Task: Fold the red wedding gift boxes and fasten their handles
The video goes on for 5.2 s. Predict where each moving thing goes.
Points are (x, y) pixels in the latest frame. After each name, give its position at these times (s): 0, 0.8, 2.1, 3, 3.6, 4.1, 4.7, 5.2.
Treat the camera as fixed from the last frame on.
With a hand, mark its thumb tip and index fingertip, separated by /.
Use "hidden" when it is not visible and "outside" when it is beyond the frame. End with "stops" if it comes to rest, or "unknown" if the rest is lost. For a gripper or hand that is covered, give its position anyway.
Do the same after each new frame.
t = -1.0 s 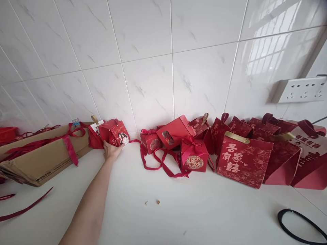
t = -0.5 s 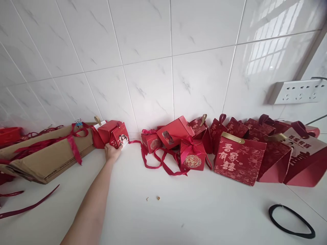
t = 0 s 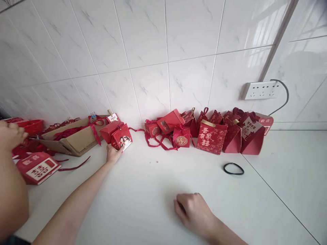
red gift box with window: (110, 131) (209, 149) (190, 153) (174, 153) (182, 163) (184, 159) (210, 214) (215, 215)
red bride-and-groom gift box: (122, 137) (218, 197) (210, 204) (220, 192) (219, 176) (220, 179) stops
left hand: (121, 143)/(116, 140) (182, 173)/(179, 163) (160, 156)/(160, 151) (160, 153)/(153, 148) (176, 169)/(175, 174) (186, 186)/(188, 186) (197, 211)/(197, 176) (206, 212)/(207, 189)
right hand: (177, 200)/(185, 212) (219, 177)/(224, 153) (210, 184)/(209, 162) (228, 168)/(220, 168) (218, 167)/(237, 156) (194, 182)/(196, 184) (223, 181)/(219, 176) (222, 187)/(216, 186)

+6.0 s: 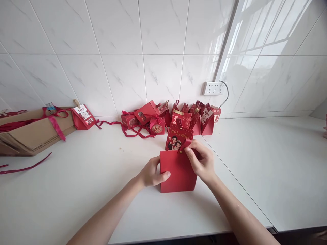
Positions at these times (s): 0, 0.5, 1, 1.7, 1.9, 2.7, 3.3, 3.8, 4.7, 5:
red gift box with window: (178, 171) (178, 172) (177, 173) (176, 171) (169, 162) (166, 175) stops
left hand: (170, 174)/(172, 167) (170, 175)/(173, 169) (169, 175)/(171, 168) (170, 171)/(172, 163) (168, 164)/(166, 151) (163, 156)/(168, 156) (163, 156)/(168, 153) (162, 155)/(167, 152) (162, 154)/(167, 148) (162, 155)/(161, 142)
right hand: (186, 147)/(184, 155) (183, 147)/(183, 154) (180, 150)/(179, 155) (182, 149)/(181, 147) (174, 155)/(175, 143) (178, 157)/(177, 149) (174, 157)/(168, 157) (172, 156)/(170, 154) (171, 155)/(171, 158) (172, 154)/(172, 158)

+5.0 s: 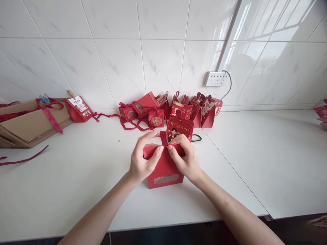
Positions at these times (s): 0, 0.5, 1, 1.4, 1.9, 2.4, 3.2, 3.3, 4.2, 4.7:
red gift box with window: (165, 167) (165, 168) (165, 169) (165, 169) (165, 169) (164, 167) (174, 145) (176, 145) (170, 137) (150, 121)
left hand: (160, 147)/(159, 134) (162, 149)/(167, 140) (162, 147)/(166, 139) (163, 147)/(166, 138) (164, 147)/(167, 140) (163, 147)/(167, 140) (151, 143)/(157, 129) (157, 149)/(157, 128) (146, 134)/(155, 132) (131, 129)/(144, 128)
right hand: (170, 146)/(170, 150) (171, 147)/(170, 151) (170, 146)/(170, 150) (171, 146)/(170, 149) (170, 147)/(170, 150) (173, 152)/(174, 140) (181, 134)/(174, 133) (179, 136)/(173, 133) (191, 128)/(183, 130) (183, 134)/(194, 126)

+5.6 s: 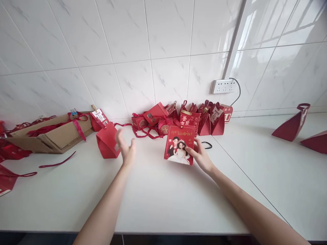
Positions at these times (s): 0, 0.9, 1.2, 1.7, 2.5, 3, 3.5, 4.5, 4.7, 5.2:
red bride-and-groom gift box: (180, 145) (187, 197) (185, 182) (173, 162) (170, 171) (171, 171) stops
left hand: (134, 137)/(126, 127) (158, 156)/(155, 160) (150, 153)/(160, 143) (161, 146)/(163, 137) (168, 158)/(176, 142) (168, 158)/(174, 147) (170, 157)/(172, 152) (169, 155)/(175, 145) (169, 155)/(174, 145) (169, 158)/(175, 145)
right hand: (185, 146)/(188, 141) (187, 176)/(179, 182) (183, 167)/(178, 172) (184, 156)/(178, 150) (177, 160)/(175, 155) (178, 159)/(175, 155) (178, 159)/(175, 154) stops

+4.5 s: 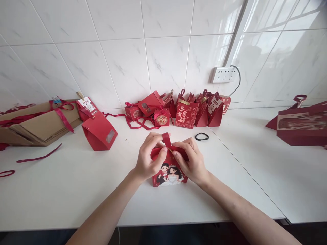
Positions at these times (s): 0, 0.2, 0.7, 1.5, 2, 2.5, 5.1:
left hand: (166, 147)/(172, 136) (166, 147)/(171, 136) (166, 150)/(172, 136) (167, 150)/(173, 138) (168, 150)/(174, 137) (169, 150)/(169, 143) unknown
right hand: (175, 150)/(172, 146) (176, 149)/(172, 146) (176, 148)/(173, 147) (177, 147)/(176, 151) (175, 149)/(175, 150) (176, 147)/(176, 151) (170, 161)/(167, 159)

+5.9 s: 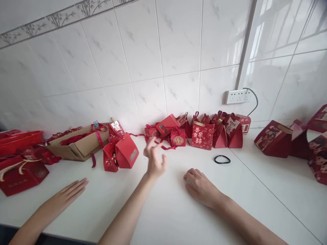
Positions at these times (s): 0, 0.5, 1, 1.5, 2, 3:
black elastic loop: (222, 159) (216, 159) (200, 157) (200, 157) (200, 157) hidden
red gift box with cream flap: (318, 153) (318, 153) (318, 153) (318, 153) (318, 154) (186, 159)
left hand: (175, 158)/(175, 149) (195, 177)/(203, 176) (196, 183)/(203, 187) (194, 181)/(202, 186) (195, 181)/(203, 188) (187, 160)/(173, 147)
right hand: (189, 184)/(183, 181) (213, 161)/(210, 161) (214, 144)/(213, 138) (237, 137)/(237, 133) (294, 146)/(291, 134) (196, 155)/(195, 157)

